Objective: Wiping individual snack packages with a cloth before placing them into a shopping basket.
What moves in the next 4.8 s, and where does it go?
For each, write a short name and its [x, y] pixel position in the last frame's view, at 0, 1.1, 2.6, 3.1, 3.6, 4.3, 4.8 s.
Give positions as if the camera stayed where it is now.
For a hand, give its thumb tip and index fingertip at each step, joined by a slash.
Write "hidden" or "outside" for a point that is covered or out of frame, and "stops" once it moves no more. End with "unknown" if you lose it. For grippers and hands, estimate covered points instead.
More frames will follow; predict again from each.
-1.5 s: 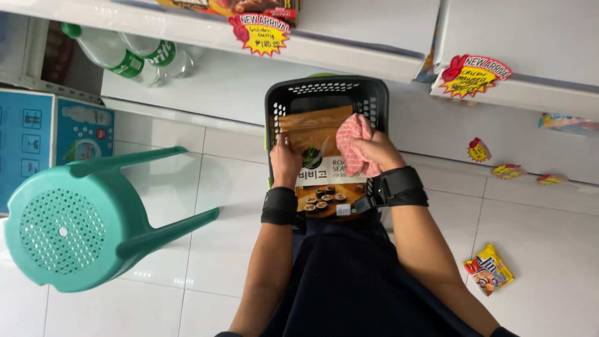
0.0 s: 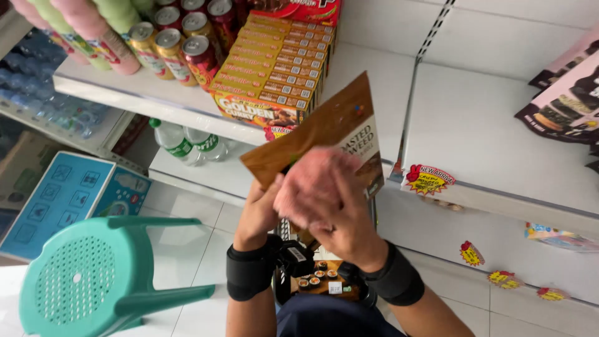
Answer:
brown roasted seaweed package: [328, 145] [345, 142] [227, 129] [213, 119] [218, 116] [219, 143] [255, 146]
pink striped cloth: [314, 185] [357, 161] [312, 141] [293, 170] [268, 208] [295, 158] [333, 160]
left hand: [284, 178]/[292, 158] [316, 176]/[330, 162] [226, 169]/[230, 157] [209, 164]/[214, 149] [219, 172]/[223, 155] [212, 184]/[220, 172] [216, 154]/[207, 143]
right hand: [309, 215]/[301, 191] [316, 197]/[348, 142] [315, 157]/[314, 122] [293, 191]/[284, 161] [270, 222]/[257, 202] [293, 175]/[289, 154] [306, 174]/[315, 123]

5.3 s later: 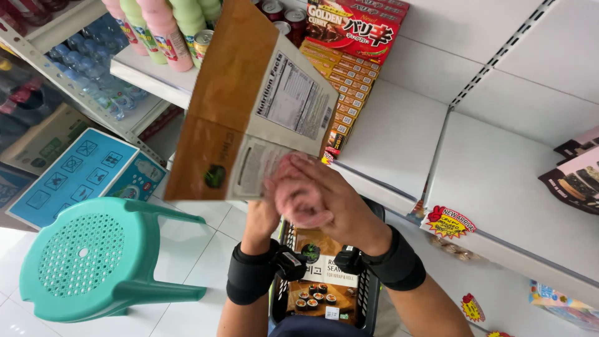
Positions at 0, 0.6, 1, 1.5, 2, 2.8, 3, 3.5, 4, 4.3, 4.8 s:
brown roasted seaweed package: [251, 117] [245, 108] [232, 96] [283, 127] [283, 140] [309, 192] [289, 139] [313, 202] [361, 179] [485, 167] [480, 115]
pink striped cloth: [299, 194] [333, 173] [283, 195] [338, 152] [372, 146] [342, 155] [297, 214] [347, 198] [421, 254] [540, 270] [521, 200]
left hand: [281, 184]/[287, 164] [259, 168]/[259, 153] [255, 169]/[258, 154] [277, 187]/[281, 174] [267, 189]/[279, 176] [312, 218]/[317, 204] [289, 209]/[287, 184] [308, 236]/[318, 225] [331, 249]/[346, 208] [389, 193]/[391, 172] [406, 147]/[409, 140]
right hand: [297, 211]/[294, 165] [338, 166]/[341, 142] [279, 217]/[275, 189] [342, 173]/[334, 151] [350, 159]/[352, 140] [332, 171]/[349, 124] [300, 243]/[287, 215] [328, 214]/[354, 172] [389, 255]/[412, 240] [508, 258]/[590, 235] [567, 197]/[554, 177]

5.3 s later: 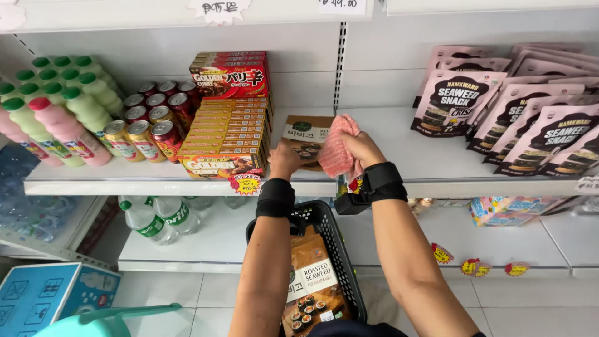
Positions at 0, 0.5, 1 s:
brown roasted seaweed package: [309, 139] [285, 142] [285, 142]
pink striped cloth: [339, 147] [308, 162] [291, 263]
left hand: [292, 152]/[283, 142] [292, 159]/[292, 149] [278, 255]/[284, 256]
right hand: [341, 132]/[341, 134] [306, 154]/[304, 134] [283, 265]/[280, 237]

